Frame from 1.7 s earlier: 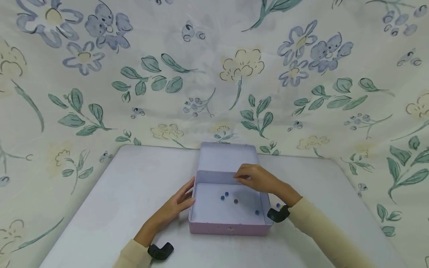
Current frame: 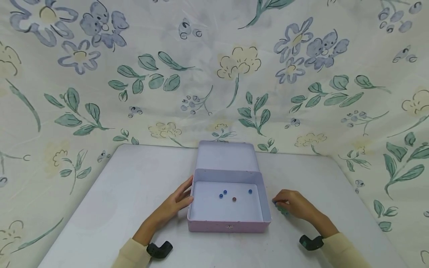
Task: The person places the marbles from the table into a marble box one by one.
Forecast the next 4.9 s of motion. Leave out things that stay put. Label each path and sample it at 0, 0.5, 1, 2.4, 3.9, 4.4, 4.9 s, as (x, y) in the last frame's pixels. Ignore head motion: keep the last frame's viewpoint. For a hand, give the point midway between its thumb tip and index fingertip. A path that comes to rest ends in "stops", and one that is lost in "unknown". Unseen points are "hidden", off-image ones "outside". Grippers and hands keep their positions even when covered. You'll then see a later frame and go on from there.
blue glass marble: (276, 202) (276, 202) (276, 198) (264, 181) (226, 190) (228, 189) (230, 192)
right hand: (263, 202) (263, 201) (265, 197) (252, 180) (215, 192) stops

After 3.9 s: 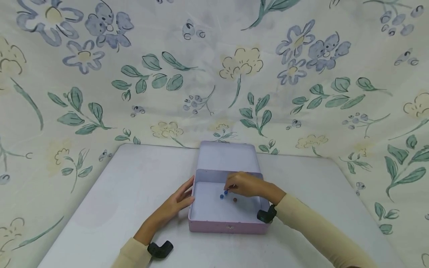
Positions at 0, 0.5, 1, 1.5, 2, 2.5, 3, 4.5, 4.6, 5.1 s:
right hand: (216, 190) (217, 189) (217, 193) (217, 188) (224, 182) (249, 180) (267, 192) (268, 203) (268, 202) (270, 200)

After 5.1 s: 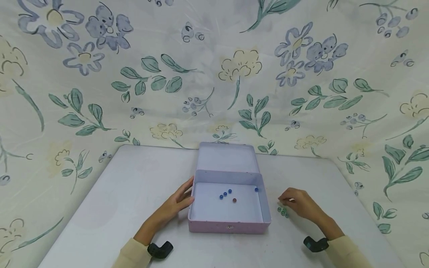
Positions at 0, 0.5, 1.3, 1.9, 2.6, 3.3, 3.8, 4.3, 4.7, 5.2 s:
yellow-green glass marble: (280, 201) (280, 195) (262, 183) (239, 182) (228, 187) (229, 193) stops
right hand: (270, 200) (269, 195) (250, 184) (228, 183) (218, 187) (217, 193) (217, 196) (216, 193) (224, 186) (250, 183)

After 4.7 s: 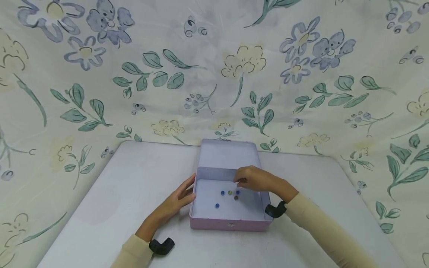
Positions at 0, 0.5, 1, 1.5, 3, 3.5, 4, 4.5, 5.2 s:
green glass marble: (286, 208) (286, 208) (286, 208) (287, 206) (286, 205) (287, 200) (286, 195) (282, 189) (265, 179)
right hand: (225, 184) (251, 181) (270, 194) (274, 203) (275, 203) (276, 200) (275, 195) (270, 190) (254, 180)

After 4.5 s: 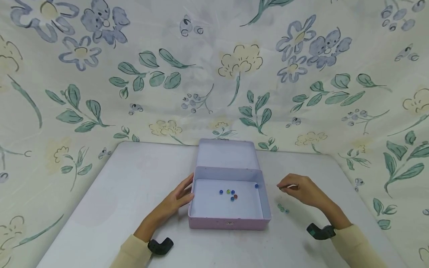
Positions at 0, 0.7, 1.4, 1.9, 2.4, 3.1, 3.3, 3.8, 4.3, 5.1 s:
green glass marble: (280, 188) (263, 178) (239, 176) (227, 181) (225, 186) (226, 195) stops
right hand: (268, 189) (252, 179) (228, 178) (217, 182) (215, 187) (213, 194) (214, 197) (214, 193) (228, 178) (267, 192)

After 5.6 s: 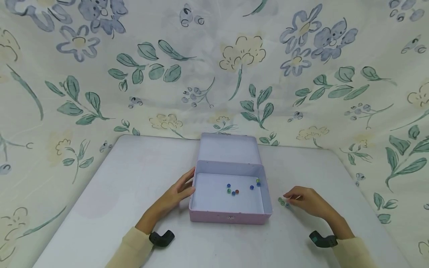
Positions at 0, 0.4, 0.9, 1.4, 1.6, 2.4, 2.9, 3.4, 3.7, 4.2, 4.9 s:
pale teal glass marble: (287, 205) (287, 205) (287, 204) (288, 200) (290, 195) (267, 178) (244, 170) (233, 174) (230, 178) (229, 182) (231, 186)
right hand: (275, 198) (274, 203) (274, 203) (277, 200) (277, 195) (254, 179) (233, 172) (222, 175) (220, 179) (218, 183) (218, 185)

